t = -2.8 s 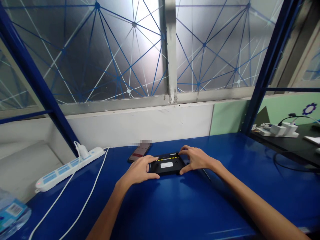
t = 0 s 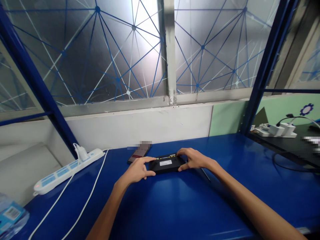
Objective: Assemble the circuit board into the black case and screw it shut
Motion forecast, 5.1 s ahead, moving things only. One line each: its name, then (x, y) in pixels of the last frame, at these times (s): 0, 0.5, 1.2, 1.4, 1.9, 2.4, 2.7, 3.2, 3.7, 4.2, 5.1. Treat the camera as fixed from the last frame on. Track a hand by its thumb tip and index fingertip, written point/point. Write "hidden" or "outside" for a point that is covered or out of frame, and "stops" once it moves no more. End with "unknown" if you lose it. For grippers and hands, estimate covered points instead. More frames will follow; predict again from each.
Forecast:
left hand: (157, 175)/(156, 160) (155, 176)/(155, 162) (154, 177)/(154, 163) (154, 178)/(153, 163) (154, 178)/(154, 162) (154, 171)/(156, 165) (156, 177)/(157, 164) (157, 177)/(157, 166) stops
right hand: (179, 172)/(177, 157) (180, 177)/(179, 162) (181, 179)/(180, 163) (181, 179)/(180, 163) (181, 175)/(179, 161) (180, 175)/(179, 160) (180, 177)/(180, 161) (179, 183)/(181, 166) (179, 183)/(182, 166) (180, 179)/(182, 167) (178, 182)/(182, 166)

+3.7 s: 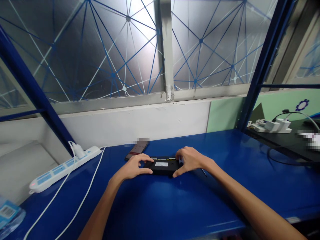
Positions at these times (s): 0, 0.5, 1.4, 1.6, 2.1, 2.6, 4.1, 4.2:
left hand: (154, 172)/(155, 163) (154, 169)/(154, 163) (153, 172)/(154, 164) (153, 171)/(154, 164) (152, 172)/(153, 164) (152, 173)/(151, 163) (150, 180)/(152, 161) (150, 179)/(153, 161)

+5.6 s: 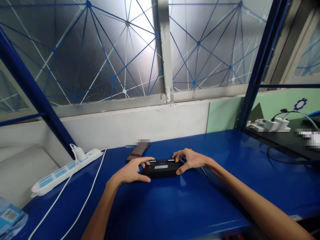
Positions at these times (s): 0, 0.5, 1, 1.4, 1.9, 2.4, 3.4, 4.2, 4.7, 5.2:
left hand: (149, 181)/(154, 159) (146, 178)/(153, 161) (145, 176)/(153, 161) (145, 177)/(152, 161) (145, 177)/(152, 162) (145, 175)/(152, 162) (146, 176)/(152, 163) (146, 176)/(152, 163) (146, 178)/(150, 163) (146, 178)/(149, 163)
right hand: (179, 176)/(178, 166) (177, 179)/(176, 162) stops

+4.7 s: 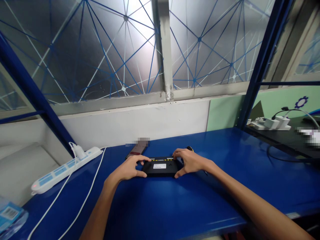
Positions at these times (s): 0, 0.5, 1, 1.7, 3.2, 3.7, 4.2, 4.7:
black and yellow screwdriver: (190, 149) (190, 149) (190, 149) (190, 149) (190, 149) (190, 149) (194, 154) (189, 140)
left hand: (146, 176)/(150, 161) (146, 176)/(148, 161) (146, 178)/(148, 161) (147, 178)/(148, 162) (147, 175)/(150, 159) (161, 177)/(159, 158) (172, 178)/(165, 158) (180, 176)/(172, 162)
right hand: (176, 180)/(174, 162) (176, 178)/(174, 161) (177, 177)/(174, 161) (178, 177)/(174, 160) (178, 175)/(171, 157) (174, 164)/(172, 151) (186, 152)/(189, 148) (190, 130)/(190, 132)

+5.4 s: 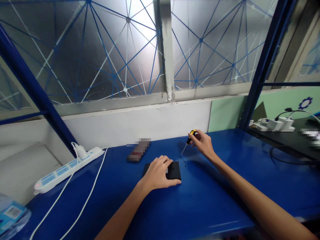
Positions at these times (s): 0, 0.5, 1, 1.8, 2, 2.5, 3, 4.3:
black case with white label: (162, 171) (162, 172) (162, 171) (162, 171) (162, 171) (162, 167) (161, 159) (162, 161)
left hand: (181, 183)/(175, 165) (176, 164)/(173, 164) (173, 162)/(173, 164) (174, 163)/(176, 162) (182, 181)/(176, 159) (179, 176)/(174, 155) (174, 166)/(170, 149) (176, 168)/(171, 150)
right hand: (189, 134)/(190, 134) (187, 133)/(187, 134) (184, 136)/(184, 134) (185, 137)/(183, 132) (187, 135)/(186, 131) (195, 128)/(194, 125) (195, 129)/(195, 125) (191, 133)/(193, 128)

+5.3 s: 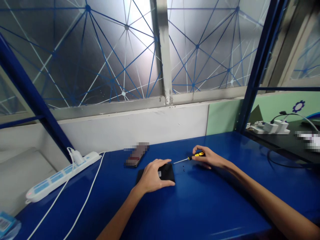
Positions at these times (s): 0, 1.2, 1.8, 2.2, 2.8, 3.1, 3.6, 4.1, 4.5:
left hand: (175, 185)/(172, 161) (180, 186)/(174, 165) (179, 179)/(173, 162) (178, 181)/(172, 162) stops
right hand: (193, 158)/(194, 156) (188, 156)/(194, 164) (188, 159)/(194, 162) (189, 160)/(194, 158) (189, 163)/(194, 162) (190, 163)/(192, 161) (191, 157)/(192, 161) (190, 156)/(197, 163) (191, 162)/(195, 162)

